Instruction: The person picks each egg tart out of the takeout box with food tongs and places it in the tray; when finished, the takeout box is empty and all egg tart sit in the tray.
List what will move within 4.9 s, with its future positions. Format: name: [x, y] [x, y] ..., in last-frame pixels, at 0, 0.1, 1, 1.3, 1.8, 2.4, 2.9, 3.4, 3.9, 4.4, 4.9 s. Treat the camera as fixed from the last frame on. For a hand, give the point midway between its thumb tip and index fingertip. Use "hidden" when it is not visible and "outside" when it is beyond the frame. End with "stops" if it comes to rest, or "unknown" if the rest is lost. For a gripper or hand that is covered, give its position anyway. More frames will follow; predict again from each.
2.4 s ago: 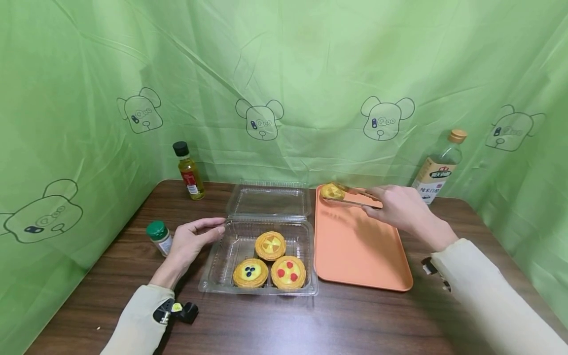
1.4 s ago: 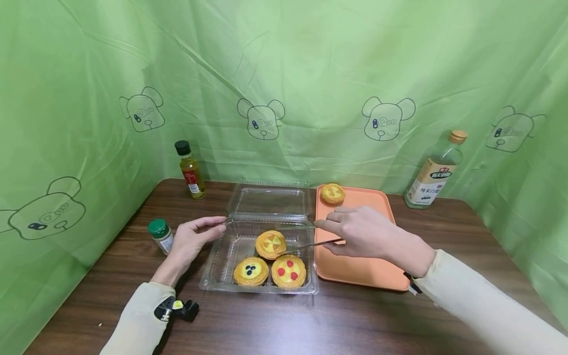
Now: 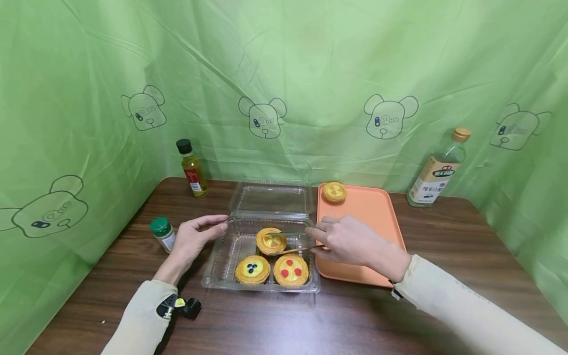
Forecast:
metal food tongs: [306, 240] [306, 240] [313, 233] [324, 222] [349, 206] [376, 202] [392, 202] [398, 202] [400, 202] [403, 203] [384, 210]
egg tart with yellow fruit pieces: [271, 241] [271, 241] [275, 230] [281, 218] [306, 197] [340, 194] [360, 193] [370, 194] stops
right hand: [309, 244] [309, 244] [318, 237] [331, 228] [352, 208] [380, 205] [399, 206] [401, 205] [405, 206] [410, 207] [387, 214]

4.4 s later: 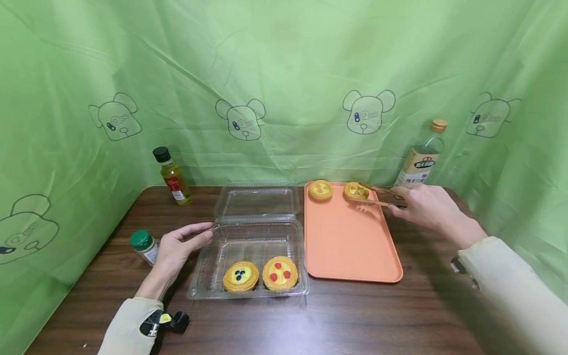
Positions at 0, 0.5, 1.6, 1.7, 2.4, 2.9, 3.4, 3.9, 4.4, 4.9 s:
metal food tongs: [387, 197] [368, 206] [299, 258] [295, 258] [281, 262] [274, 264] [271, 264] [278, 251] [295, 232] [330, 213]
egg tart with blueberries: [240, 277] [240, 277] [240, 277] [240, 277] [239, 275] [236, 274] [234, 272] [239, 256] [252, 232] [286, 207]
right hand: [393, 201] [371, 210] [303, 259] [300, 261] [284, 264] [273, 267] [273, 269] [279, 253] [296, 234] [330, 218]

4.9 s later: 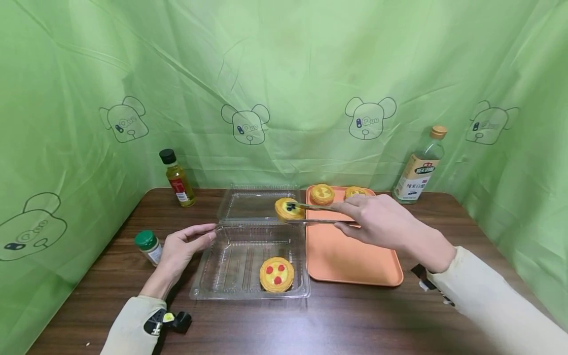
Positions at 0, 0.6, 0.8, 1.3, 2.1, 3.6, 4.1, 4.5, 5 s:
metal food tongs: [333, 215] [360, 211] [363, 210] [362, 212] [360, 214] [316, 246] [309, 240] [308, 242] [311, 246]
egg tart with blueberries: [289, 209] [322, 203] [327, 204] [326, 209] [325, 211] stops
right hand: [334, 220] [364, 216] [367, 214] [363, 218] [358, 217] [319, 251] [313, 248] [311, 249] [310, 254]

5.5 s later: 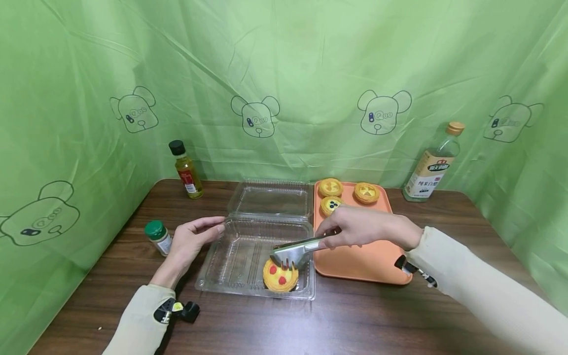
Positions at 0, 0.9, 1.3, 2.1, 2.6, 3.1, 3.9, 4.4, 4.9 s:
metal food tongs: [321, 243] [327, 238] [330, 234] [337, 231] [353, 219] [392, 208] [419, 214] stops
egg tart with red berries: [280, 275] [284, 266] [286, 262] [289, 256] [299, 240] [332, 217] [365, 214] stops
right hand: [320, 249] [327, 244] [330, 241] [335, 236] [350, 223] [386, 210] [416, 211] stops

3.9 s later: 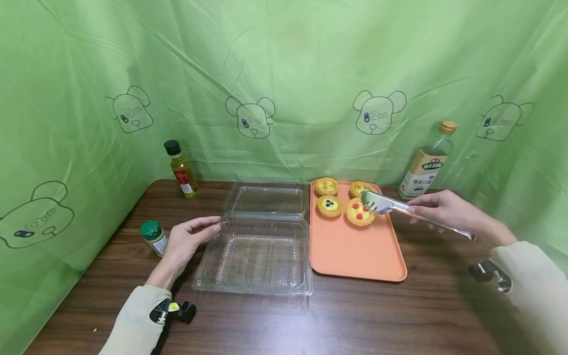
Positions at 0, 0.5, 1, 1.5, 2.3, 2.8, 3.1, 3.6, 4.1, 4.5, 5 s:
metal food tongs: [414, 212] [416, 213] [413, 213] [419, 215] [435, 209] [450, 215] [453, 219] [456, 226] [456, 229] [457, 230] [460, 234]
right hand: [411, 209] [412, 212] [410, 211] [415, 213] [434, 211] [453, 218] [461, 223] [464, 227] [462, 230] [464, 231] [466, 233]

